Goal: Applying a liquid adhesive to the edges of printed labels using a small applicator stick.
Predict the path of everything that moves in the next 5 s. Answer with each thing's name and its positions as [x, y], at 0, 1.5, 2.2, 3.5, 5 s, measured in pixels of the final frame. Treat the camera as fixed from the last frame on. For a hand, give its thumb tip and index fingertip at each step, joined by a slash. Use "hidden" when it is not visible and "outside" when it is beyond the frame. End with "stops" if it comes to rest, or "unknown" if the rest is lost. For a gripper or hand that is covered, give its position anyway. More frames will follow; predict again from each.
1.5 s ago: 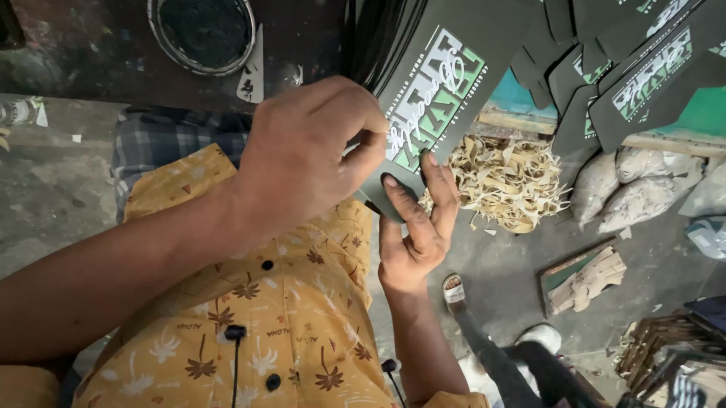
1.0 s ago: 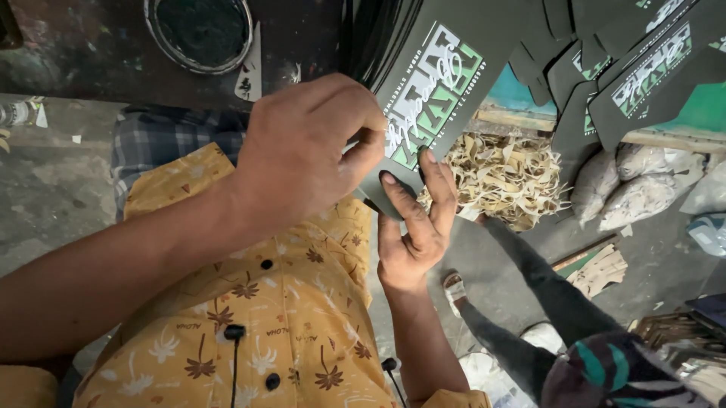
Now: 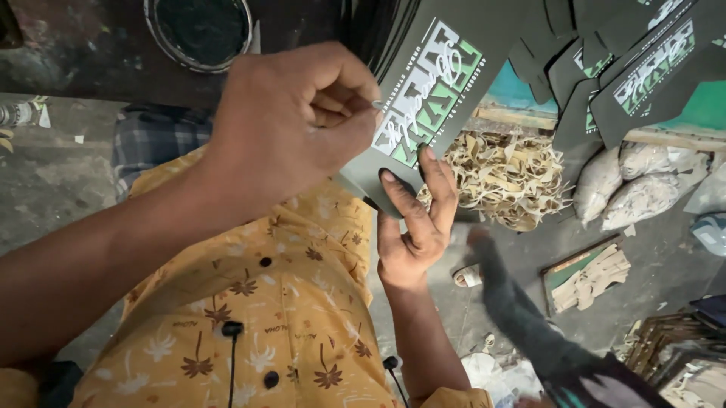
thin applicator stick: [378, 105] [383, 90] [389, 107] [417, 63] [306, 40]
dark green printed label: [429, 93] [427, 90] [429, 92] [419, 111] [417, 113]
left hand: [376, 115]/[366, 102] [384, 102]/[372, 77] [382, 113]/[382, 98] [403, 68]/[399, 67] [297, 33]/[283, 23]
right hand: [391, 212]/[386, 178] [385, 209]/[383, 176] [389, 209]/[385, 179] [382, 219]/[382, 197] [386, 217]/[384, 196]

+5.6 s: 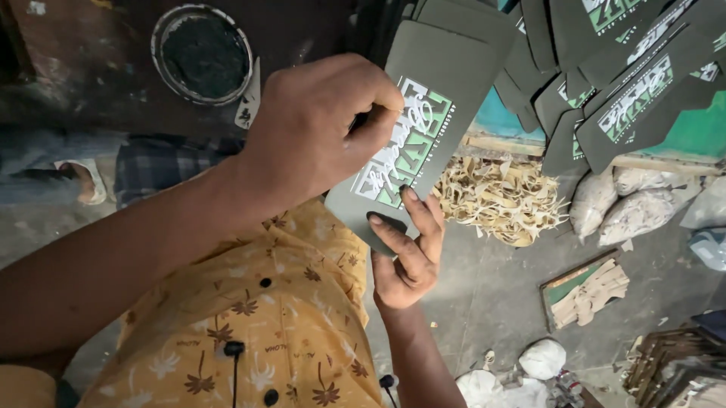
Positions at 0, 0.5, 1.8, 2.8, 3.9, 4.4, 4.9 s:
thin applicator stick: [402, 111] [401, 110] [232, 61] [445, 113] [326, 160] [302, 143] [216, 74]
dark green printed label: [406, 143] [404, 142] [409, 147] [400, 153] [521, 152] [668, 108] [668, 108]
left hand: [385, 110]/[379, 111] [384, 112]/[382, 113] [220, 65]/[214, 64] [426, 108]/[421, 113] [306, 159]/[302, 145] [289, 144]/[287, 134] [206, 76]/[202, 71]
right hand: [379, 244]/[375, 223] [376, 240]/[375, 222] [381, 247]/[378, 227] [373, 247]/[372, 230] [613, 238]/[630, 216] [623, 184]/[658, 162] [381, 238]/[395, 215]

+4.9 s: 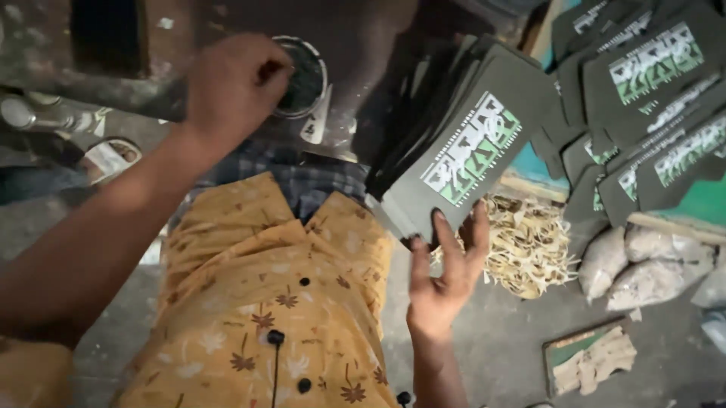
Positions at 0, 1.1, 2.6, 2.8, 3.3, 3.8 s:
thin applicator stick: [292, 70] [461, 138] stops
left hand: [283, 71]/[281, 65] [449, 140]/[449, 132] [446, 144]/[442, 143] [446, 139]/[445, 136] [445, 144]/[437, 145] [447, 142]/[442, 141]
right hand: [413, 238]/[433, 216] [430, 241]/[420, 225] stops

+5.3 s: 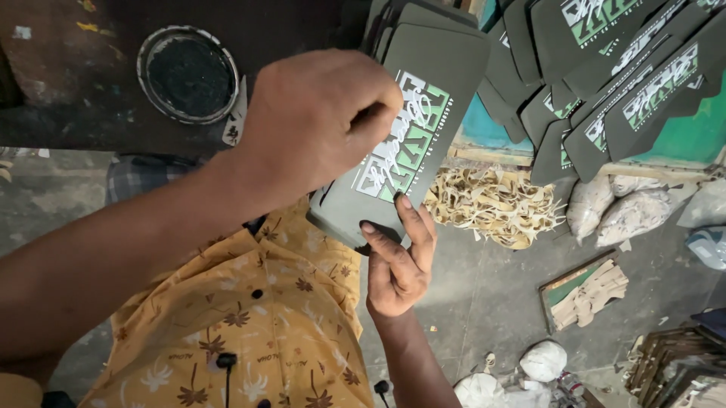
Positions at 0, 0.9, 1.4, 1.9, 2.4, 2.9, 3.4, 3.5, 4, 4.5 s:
thin applicator stick: [402, 105] [193, 84] [218, 73] [451, 106] [446, 106] [425, 104] [370, 168] stops
left hand: [385, 103]/[378, 110] [183, 89]/[178, 85] [219, 81]/[209, 81] [442, 103]/[437, 99] [433, 101]/[423, 101] [411, 111]/[406, 109] [363, 171]/[358, 171] stops
right hand: [378, 242]/[367, 229] [385, 241]/[376, 234] [384, 244]/[375, 234] [371, 245]/[364, 238] [370, 243]/[364, 237] [371, 242]/[363, 235] [367, 235]/[358, 223] stops

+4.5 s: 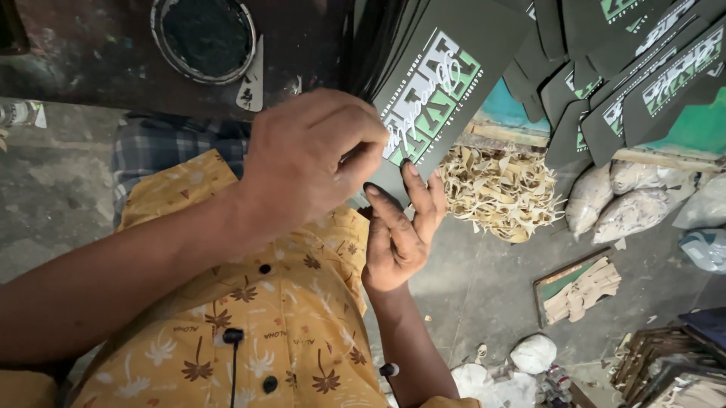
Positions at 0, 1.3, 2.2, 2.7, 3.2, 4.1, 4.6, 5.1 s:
thin applicator stick: [387, 136] [392, 118] [391, 111] [380, 103] [288, 61] [230, 37] [399, 108] [418, 103]
dark green printed label: [430, 99] [435, 94] [435, 93] [473, 100] [538, 78] [704, 22] stops
dark green printed label: hidden hidden hidden [415, 106] [415, 106] [442, 91] [441, 104] [443, 108]
left hand: [383, 138]/[375, 136] [386, 120]/[374, 116] [382, 115]/[368, 115] [380, 102]/[364, 100] [271, 57]/[270, 53] [218, 45]/[213, 43] [389, 109]/[383, 102] [408, 108]/[405, 104]
right hand: [374, 206]/[369, 195] [373, 202]/[371, 191] [373, 201]/[371, 189] [515, 207]/[504, 194] outside [428, 205]/[446, 176] [414, 212]/[418, 196] [411, 229]/[400, 197]

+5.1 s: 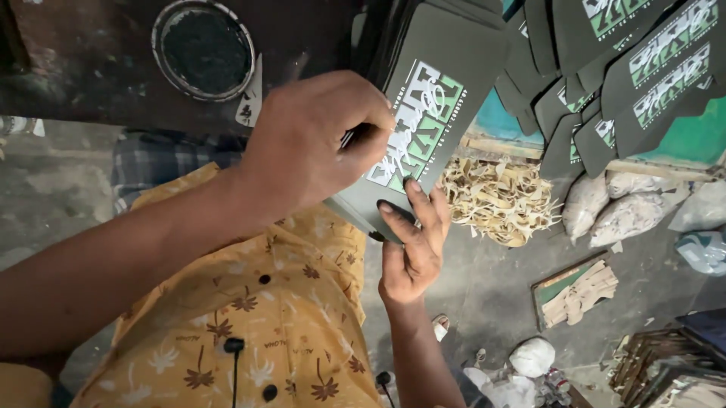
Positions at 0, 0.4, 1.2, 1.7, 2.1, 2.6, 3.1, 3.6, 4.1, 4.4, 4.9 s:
thin applicator stick: [394, 122] [388, 125] [383, 127] [387, 131] [389, 126] [389, 125] [386, 134] [387, 129] [409, 104] stops
left hand: [384, 127]/[381, 124] [379, 126]/[374, 125] [377, 130]/[368, 131] [382, 134]/[373, 131] [380, 127]/[370, 130] [382, 127]/[371, 129] [378, 136]/[368, 136] [378, 136]/[370, 137] [399, 102]/[389, 107] stops

